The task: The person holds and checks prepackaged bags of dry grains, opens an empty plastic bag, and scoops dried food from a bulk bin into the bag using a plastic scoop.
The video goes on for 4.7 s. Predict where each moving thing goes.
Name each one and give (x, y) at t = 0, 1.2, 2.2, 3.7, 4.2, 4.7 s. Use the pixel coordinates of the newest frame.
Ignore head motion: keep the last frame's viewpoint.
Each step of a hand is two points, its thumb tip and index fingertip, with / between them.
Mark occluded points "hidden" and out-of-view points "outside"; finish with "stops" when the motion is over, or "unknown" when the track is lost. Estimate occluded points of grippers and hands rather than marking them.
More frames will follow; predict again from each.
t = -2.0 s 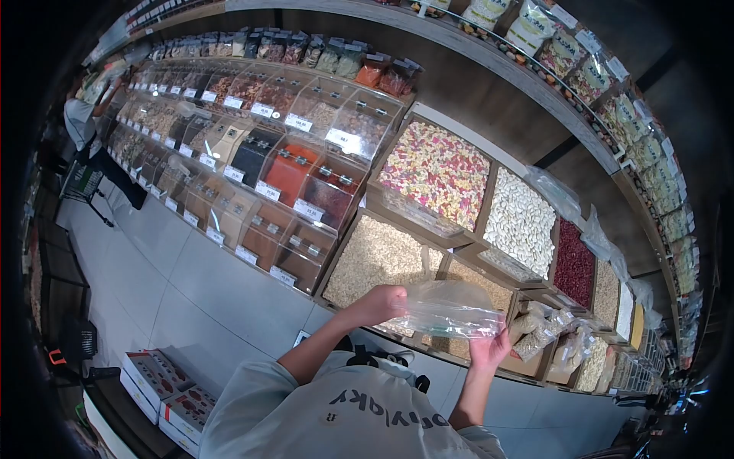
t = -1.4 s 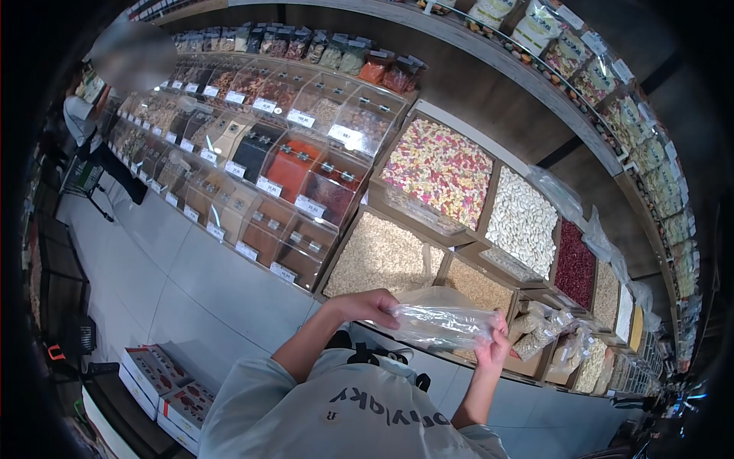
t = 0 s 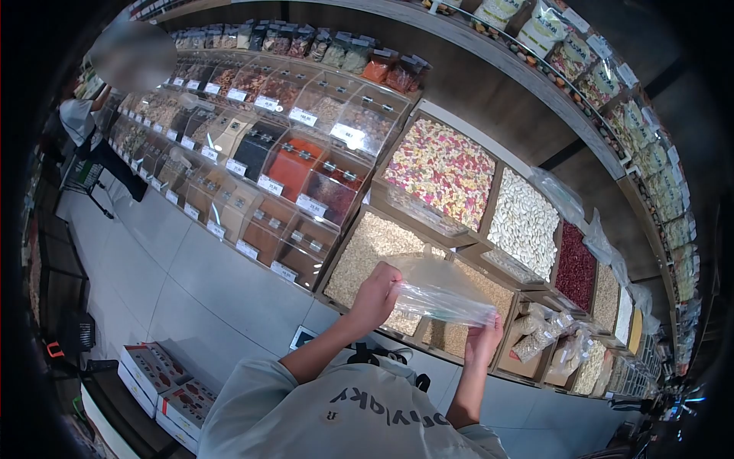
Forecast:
flat clear zip bag: (442, 294) (445, 309) (451, 319) (449, 309) (456, 310) (439, 305)
left hand: (396, 288)/(397, 281) (407, 299)/(416, 291) (418, 308)/(417, 308) (414, 306)/(410, 304) (419, 309)/(422, 296) (413, 303)/(407, 313)
right hand: (491, 313)/(490, 311) (496, 313)/(491, 315) (504, 316)/(503, 321) (503, 332)/(502, 320) (496, 336)/(510, 310) (480, 314)/(476, 309)

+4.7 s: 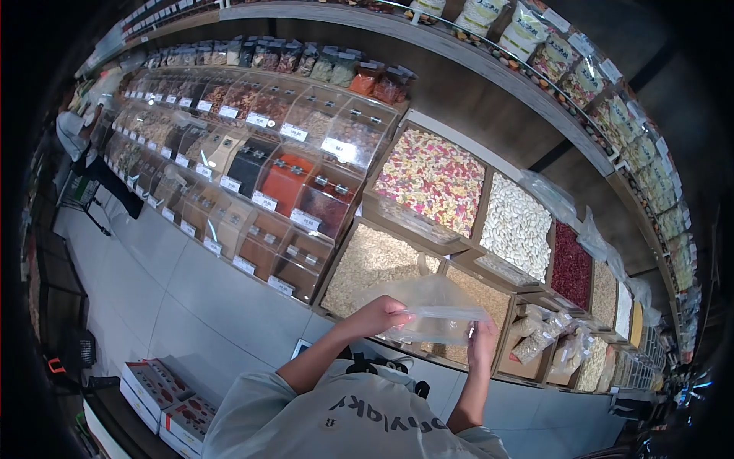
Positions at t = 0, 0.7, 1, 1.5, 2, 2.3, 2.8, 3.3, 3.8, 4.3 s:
flat clear zip bag: (434, 312) (437, 308) (426, 304) (427, 316) (425, 319) (423, 322) (425, 310) (426, 302) (475, 304) (503, 273)
left hand: (407, 311)/(401, 321) (385, 292)/(385, 288) (380, 282)/(384, 279) (399, 309)/(392, 319) (383, 284)/(383, 297) (391, 297)/(392, 306) (383, 299)/(385, 286) (382, 297)/(382, 290) (434, 310)/(434, 300) (509, 305)/(508, 276)
right hand: (475, 318)/(471, 314) (491, 319)/(486, 312) (465, 324)/(467, 324) (486, 317)/(479, 323) (478, 324)/(469, 321) (484, 314)/(471, 314) (465, 322)/(474, 306) (464, 316)/(463, 312) (530, 323)/(525, 317) (565, 288)/(561, 278)

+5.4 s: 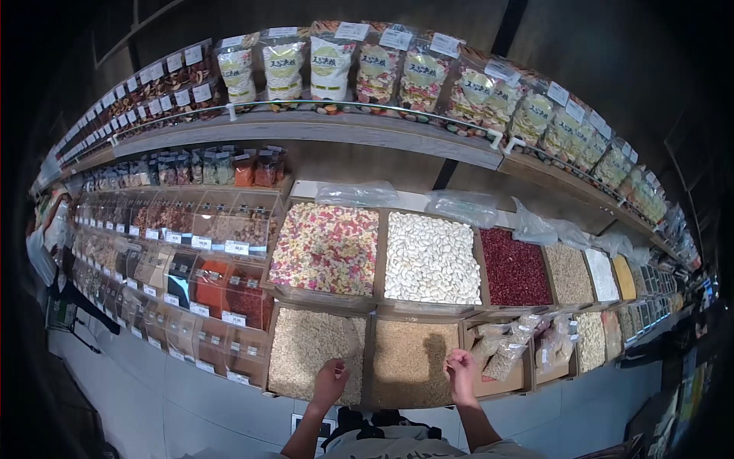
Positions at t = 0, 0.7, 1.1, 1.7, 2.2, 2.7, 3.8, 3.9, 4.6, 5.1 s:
left hand: (350, 371)/(344, 364) (511, 422)/(514, 410) (565, 441)/(569, 431) (587, 395)/(586, 385) (605, 367)/(605, 357) (623, 361)/(621, 359) (626, 342)/(623, 343) (623, 343)/(621, 344) (644, 331)/(643, 332) (644, 326)/(643, 327)
right hand: (450, 359)/(454, 352) (513, 445)/(512, 443) outside (559, 442)/(559, 442) (569, 435)/(567, 436) (591, 423)/(589, 424) (640, 339)/(640, 339) (641, 333)/(641, 332) (651, 315)/(650, 315) (654, 313)/(653, 313)

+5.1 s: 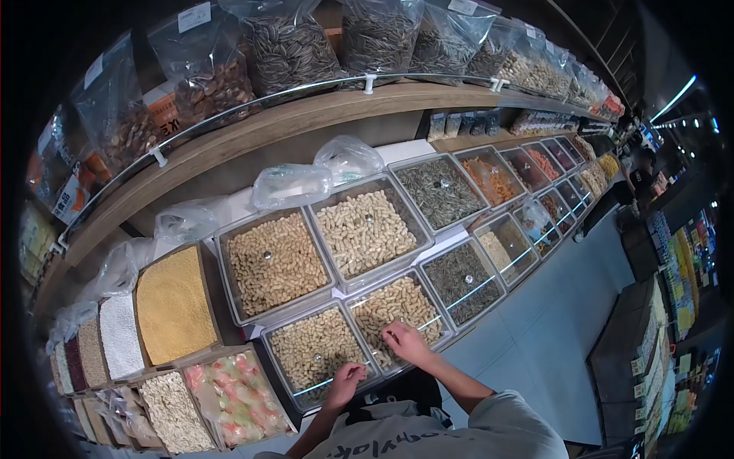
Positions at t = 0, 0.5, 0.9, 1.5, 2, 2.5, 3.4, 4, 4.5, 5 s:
crumpled clear plastic bag: (347, 158) (344, 159) (362, 144) (439, 299) (428, 352) (442, 338) (489, 278) (489, 275) (470, 302) (473, 299)
clear bin lid with knob: (493, 177) (493, 177) (493, 177) (493, 177) (493, 177) (493, 177) (489, 174) (477, 170) (428, 192) (431, 191)
left hand: (361, 370)/(363, 369) (373, 352)/(375, 353) (418, 332)/(418, 332) (433, 302)/(408, 285) (408, 354)/(408, 351) (427, 337)/(435, 343) (487, 284)/(491, 288) (487, 284)/(490, 285) (468, 318)/(475, 318) (469, 313)/(475, 315)
right hand: (388, 335)/(388, 332) (378, 165)/(374, 154) (392, 137)/(398, 126) (482, 287)/(484, 278) (463, 328)/(461, 320) (477, 297)/(475, 288) (494, 170)/(497, 166) (484, 163)/(484, 157) (433, 187)/(434, 180) (435, 185)/(438, 177)

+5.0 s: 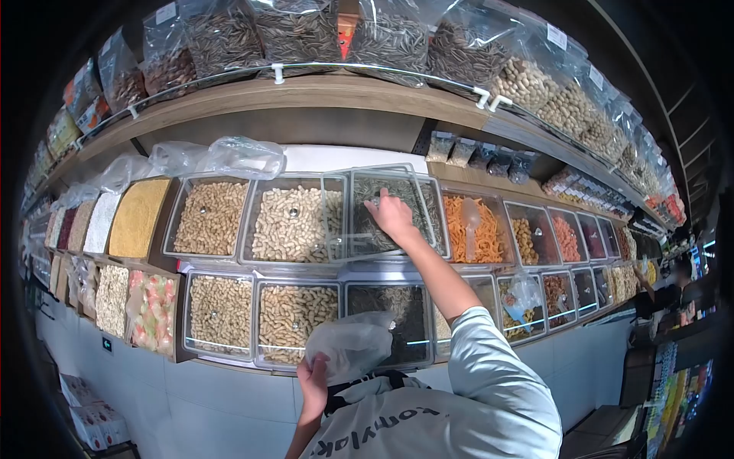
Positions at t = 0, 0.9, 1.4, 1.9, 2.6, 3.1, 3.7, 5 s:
crumpled clear plastic bag: (349, 345) (371, 341) (438, 319) (457, 321) (467, 320) (466, 317) (456, 314) (450, 307)
clear plastic scoop: (471, 219) (497, 221) (502, 235) (499, 235) (496, 236) (492, 241) (500, 231) (489, 219)
left hand: (319, 355)/(326, 361) (340, 347)/(345, 352) (411, 329)/(414, 330) (436, 328)/(437, 330) (447, 325)/(448, 328) (446, 321)/(448, 324) (434, 320)/(436, 321) (428, 312)/(429, 313)
right hand: (373, 204)/(386, 198) (508, 238)/(512, 235) (516, 245)/(512, 252) (511, 252)/(508, 247) (510, 245)/(503, 248) (514, 256)/(510, 261) (525, 257)/(517, 252) (506, 233)/(501, 229)

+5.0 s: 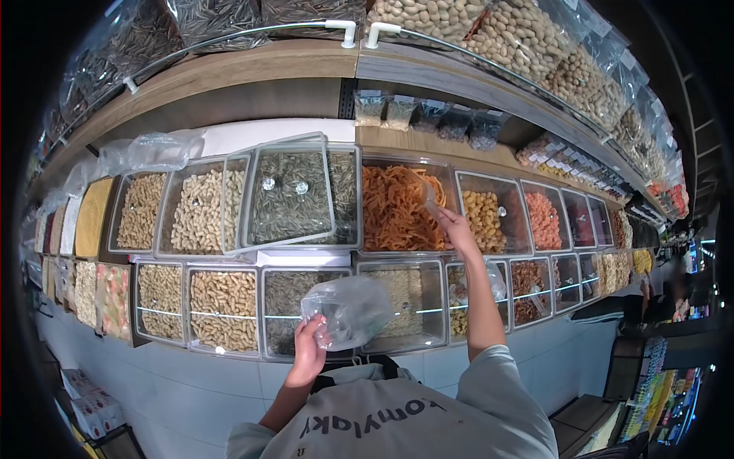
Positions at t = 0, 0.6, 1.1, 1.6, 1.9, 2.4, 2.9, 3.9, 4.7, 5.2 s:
crumpled clear plastic bag: (347, 311) (352, 307) (357, 306) (357, 299) (352, 296) (360, 295) (357, 289) (344, 296) (345, 303) (345, 306)
clear plastic scoop: (425, 195) (421, 204) (439, 206) (418, 242) (385, 305) (379, 298) (373, 300) (426, 223) (416, 217) (417, 217)
scoopful of orange dried strips: hidden (412, 194) (432, 196) (413, 238) (376, 301) (371, 296) (360, 293) (346, 294) (346, 301) (347, 303)
left hand: (317, 316)/(320, 317) (324, 311)/(327, 312) (328, 308)/(331, 319) (320, 295)/(332, 307) (317, 292)/(330, 302) (328, 293)/(346, 294) (331, 288)/(344, 292) (315, 300)/(329, 295) (316, 306)/(331, 301) (315, 309)/(332, 304)
right hand: (441, 215)/(439, 209) (440, 219)/(436, 221) (464, 231)/(454, 233) (470, 277)/(457, 279) (442, 315)/(435, 321) (420, 309)/(416, 319) (391, 330)/(396, 311) (445, 237)/(443, 235) (420, 239)/(420, 227) (425, 235)/(420, 229)

